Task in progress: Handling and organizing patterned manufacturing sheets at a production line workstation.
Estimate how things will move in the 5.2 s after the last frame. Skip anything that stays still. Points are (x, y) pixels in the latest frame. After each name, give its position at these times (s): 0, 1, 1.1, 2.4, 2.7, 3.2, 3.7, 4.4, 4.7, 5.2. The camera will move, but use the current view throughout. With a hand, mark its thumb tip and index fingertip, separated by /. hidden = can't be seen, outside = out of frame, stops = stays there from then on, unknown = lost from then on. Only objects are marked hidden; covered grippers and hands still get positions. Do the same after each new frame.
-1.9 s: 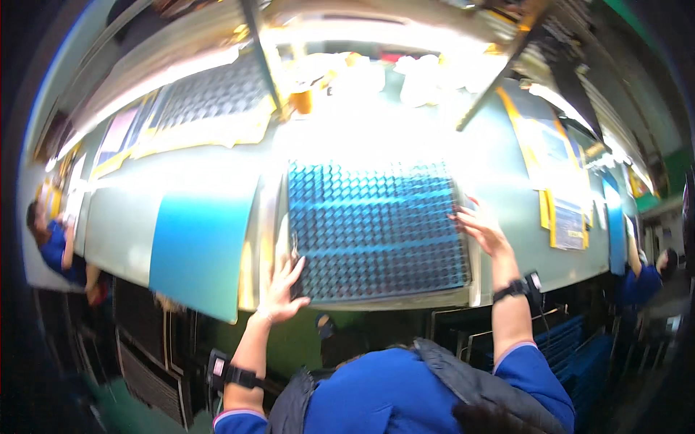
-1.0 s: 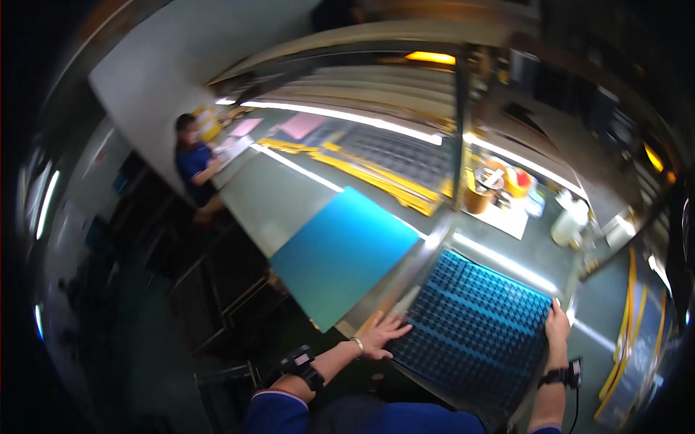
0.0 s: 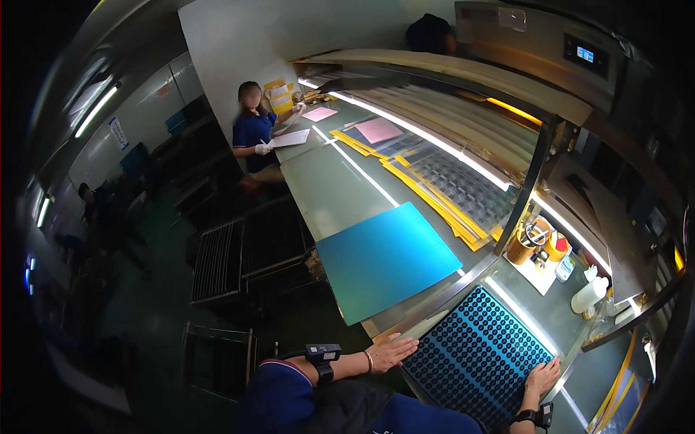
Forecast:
blue panel with dot-patterned film attached: (478, 361) (489, 354) (489, 354) (489, 354) (489, 354) (489, 354) (483, 362) (483, 363) (485, 361) (449, 364)
left hand: (400, 364)/(417, 347) (486, 309)/(485, 290) (485, 308)/(484, 290) (484, 309)/(482, 288) (489, 313)/(484, 287) (413, 369)/(419, 345) (421, 359)/(417, 345) (420, 337)/(421, 333) (419, 337)/(421, 333) (391, 332)/(391, 332)

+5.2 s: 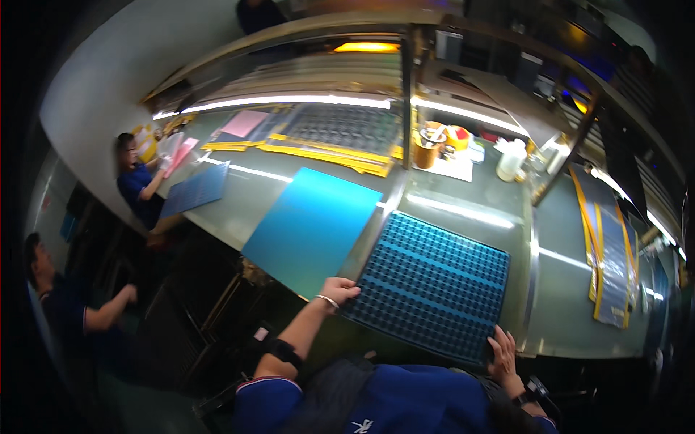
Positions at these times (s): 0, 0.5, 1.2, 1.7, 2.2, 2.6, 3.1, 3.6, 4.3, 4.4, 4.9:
blue panel with dot-patterned film attached: (428, 285) (479, 232) (461, 275) (483, 272) stops
plain blue panel: (312, 228) (312, 228) (302, 214) (358, 267) (355, 261) (353, 262) (389, 284) outside hidden hidden hidden
clear film with black dot pattern: hidden hidden hidden (350, 271) (346, 264) (344, 265) (350, 269) (406, 251) (459, 263) (464, 262) (468, 272)
left hand: (359, 288)/(359, 289) (324, 270)/(316, 255) (278, 276)/(284, 260) (274, 284)/(278, 282) (366, 354)/(371, 337) (365, 340)/(363, 333) (360, 299)/(366, 298) (348, 254)/(348, 256) (440, 283)/(439, 273) (446, 285)/(445, 275) (454, 285)/(453, 273)
right hand: (490, 355)/(492, 337) (555, 254)/(554, 256) (462, 308)/(475, 291) (405, 290)/(401, 289) (393, 299)/(396, 296) (395, 302)/(394, 303) (415, 306)/(417, 294) unknown

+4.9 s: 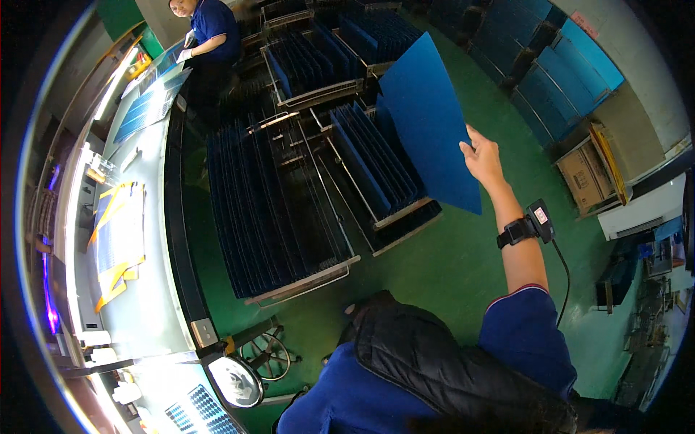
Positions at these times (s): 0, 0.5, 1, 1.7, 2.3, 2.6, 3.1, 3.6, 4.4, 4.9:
plain blue panel: (431, 125) (418, 127) (404, 126) (399, 127) (396, 123) (402, 120) (394, 134) (383, 148) hidden hidden
clear film with black dot pattern: (201, 416) (202, 415) (207, 423) outside outside (203, 432) outside outside (238, 423) (235, 426)
left hand: (214, 421)/(211, 421) (213, 424)/(209, 425) outside outside outside outside outside outside outside outside
right hand: (462, 143)/(465, 124) (442, 134)/(442, 115) (410, 119)/(407, 100) (414, 124)/(425, 112) (416, 124)/(417, 119) (424, 123)/(426, 121) (401, 130)/(405, 120) (370, 129)/(371, 119) (212, 358)/(224, 362) (212, 380)/(208, 373)

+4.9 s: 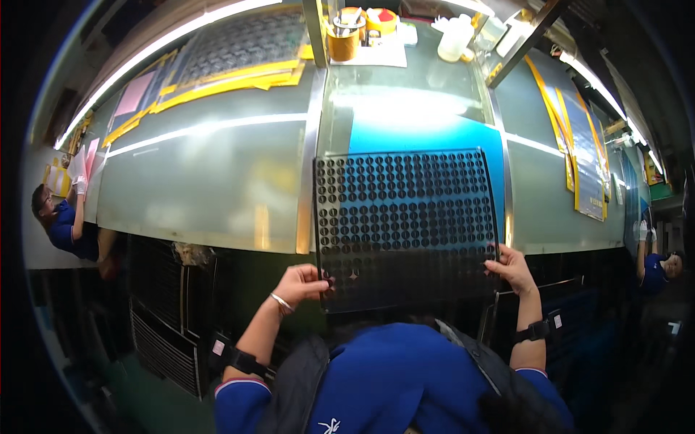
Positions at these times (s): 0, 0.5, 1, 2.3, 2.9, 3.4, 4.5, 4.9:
clear film with black dot pattern: (405, 228) (425, 180) (425, 184) (419, 188) (415, 189) (417, 186) stops
left hand: (326, 284)/(325, 279) (342, 222)/(359, 196) (338, 238)/(357, 200) (328, 246)/(349, 208) (329, 246)/(347, 204) (387, 194)/(382, 167) (372, 124)/(362, 103) (374, 129)/(356, 103)
right hand: (489, 262)/(488, 247) (506, 220)/(505, 216) (506, 222)/(505, 217) (497, 151)/(500, 138) (492, 148)/(491, 139) (484, 146)/(498, 134) (492, 259)/(515, 213) (485, 164)/(498, 146)

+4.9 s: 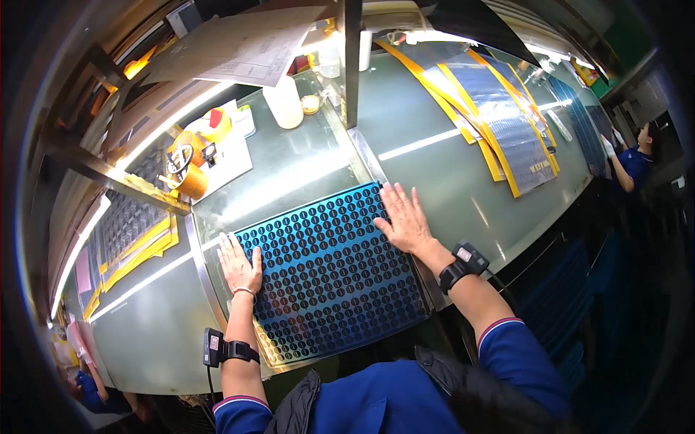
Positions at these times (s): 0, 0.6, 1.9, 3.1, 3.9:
blue panel with dot-patterned film attached: (329, 273) (329, 273) outside hidden hidden
clear film with black dot pattern: (329, 273) (329, 273) outside hidden hidden
blue panel with patterned film attached: hidden hidden hidden (439, 273) (205, 353)
left hand: (256, 249)/(228, 233) (305, 367)/(272, 344) (225, 331)/(221, 327) (349, 396)/(344, 367) (260, 425)/(262, 420)
right hand: (374, 225)/(380, 194) (420, 335)/(425, 295) outside (490, 353)/(489, 334) (225, 351)/(207, 343)

